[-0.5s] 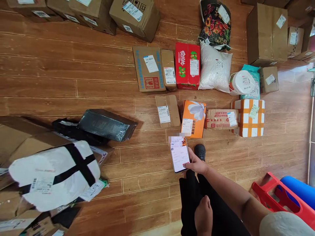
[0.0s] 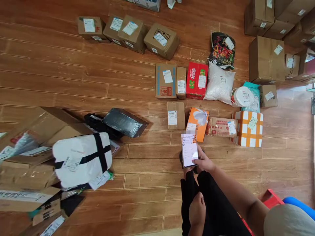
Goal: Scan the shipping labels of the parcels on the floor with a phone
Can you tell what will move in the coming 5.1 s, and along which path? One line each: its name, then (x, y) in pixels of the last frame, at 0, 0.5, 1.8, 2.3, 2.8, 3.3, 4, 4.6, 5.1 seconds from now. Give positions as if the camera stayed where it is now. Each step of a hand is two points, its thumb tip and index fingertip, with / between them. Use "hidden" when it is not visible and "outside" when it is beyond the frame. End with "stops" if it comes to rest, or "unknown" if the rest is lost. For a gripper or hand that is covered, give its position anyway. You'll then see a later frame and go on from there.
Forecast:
smartphone: (190, 150) (187, 152) (163, 136) (166, 128) (148, 130) (147, 133) (163, 134) (166, 132) (165, 131)
left hand: (197, 200)/(203, 202) (189, 194)/(195, 195) (153, 194)/(158, 199) (152, 193)/(157, 200) (153, 194)/(157, 199) (154, 192)/(158, 197) (156, 194)/(160, 199) stops
right hand: (191, 162)/(191, 145) (186, 166)/(187, 147) (160, 141)/(164, 135) (163, 133)/(167, 128) (146, 136)/(152, 126) (143, 133)/(150, 129) (160, 140)/(164, 132) (164, 135)/(167, 129) (163, 134)/(167, 128)

